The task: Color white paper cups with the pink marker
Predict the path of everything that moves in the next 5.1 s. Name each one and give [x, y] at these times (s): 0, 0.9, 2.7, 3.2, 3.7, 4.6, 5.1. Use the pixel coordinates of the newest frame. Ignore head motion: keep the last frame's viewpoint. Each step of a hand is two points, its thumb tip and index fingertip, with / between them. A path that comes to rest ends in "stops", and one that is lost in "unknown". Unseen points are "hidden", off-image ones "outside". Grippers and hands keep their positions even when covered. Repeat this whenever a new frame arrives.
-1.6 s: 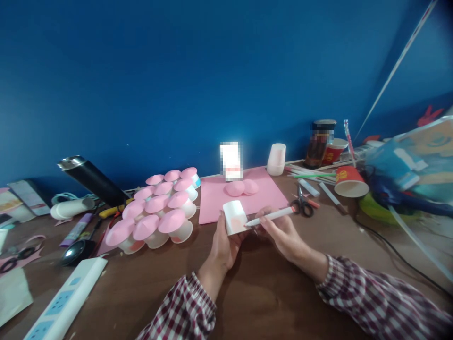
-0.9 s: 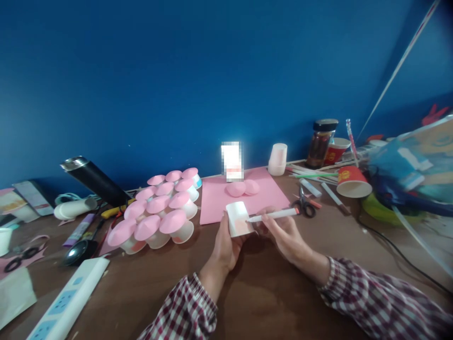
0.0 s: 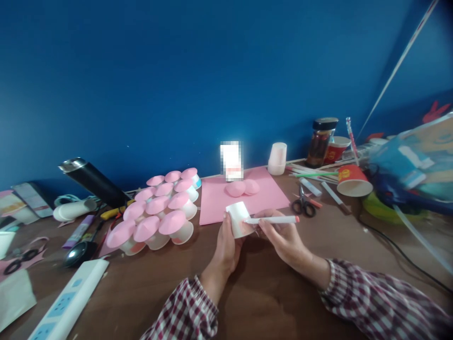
right hand: [261, 219]/[257, 219] [262, 217]/[259, 218] [260, 218]/[258, 221] [259, 221]/[258, 226] [259, 223]/[258, 230] [257, 223]/[256, 225] [259, 219]/[257, 222]

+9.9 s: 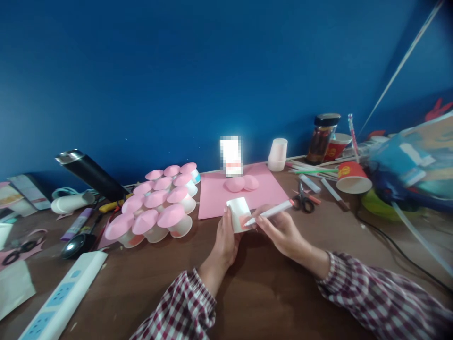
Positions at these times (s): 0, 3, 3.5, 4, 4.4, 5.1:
pink marker with white barrel: [270, 212] [272, 217] [275, 215] [272, 223] [272, 224] [276, 224]

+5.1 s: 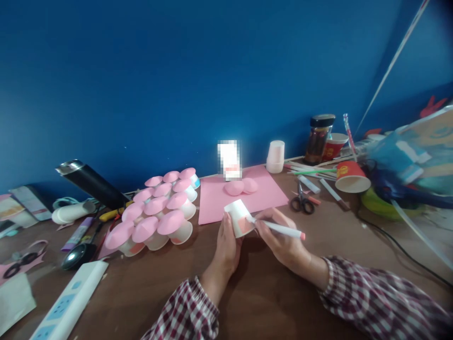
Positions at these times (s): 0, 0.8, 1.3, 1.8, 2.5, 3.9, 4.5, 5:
pink marker with white barrel: [275, 228] [278, 224] [275, 230] [275, 223] [275, 220] [275, 222] [274, 219] [274, 218]

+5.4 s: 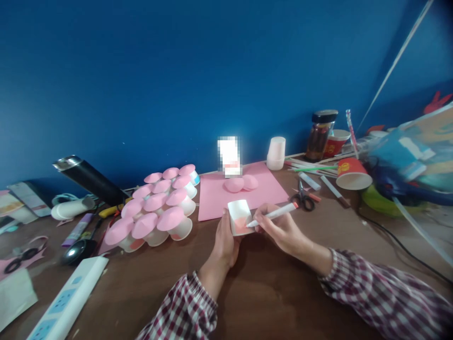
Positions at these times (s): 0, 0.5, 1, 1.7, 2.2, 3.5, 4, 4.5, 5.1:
right hand: [255, 216]/[257, 223] [254, 217]/[255, 223] [258, 212]/[260, 221] [257, 212]/[258, 218] [257, 211]/[258, 217] [255, 217]/[256, 219] [254, 216]/[257, 220] [254, 220]/[255, 223] [254, 225]/[254, 226]

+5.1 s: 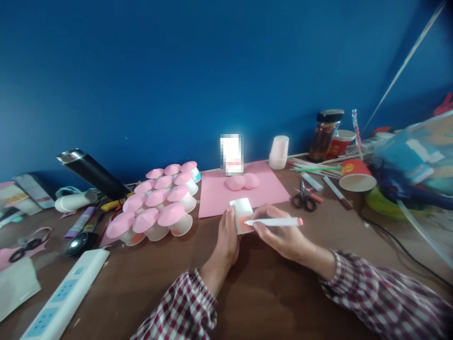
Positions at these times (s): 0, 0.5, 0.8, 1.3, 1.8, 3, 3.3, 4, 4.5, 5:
pink marker with white barrel: [274, 222] [273, 215] [274, 214] [277, 209] [277, 211] [273, 213] stops
right hand: [255, 223]/[255, 225] [255, 219]/[255, 221] [256, 217]/[257, 218] [259, 209]/[261, 210] [259, 212]/[259, 212] [257, 216]/[257, 217] stops

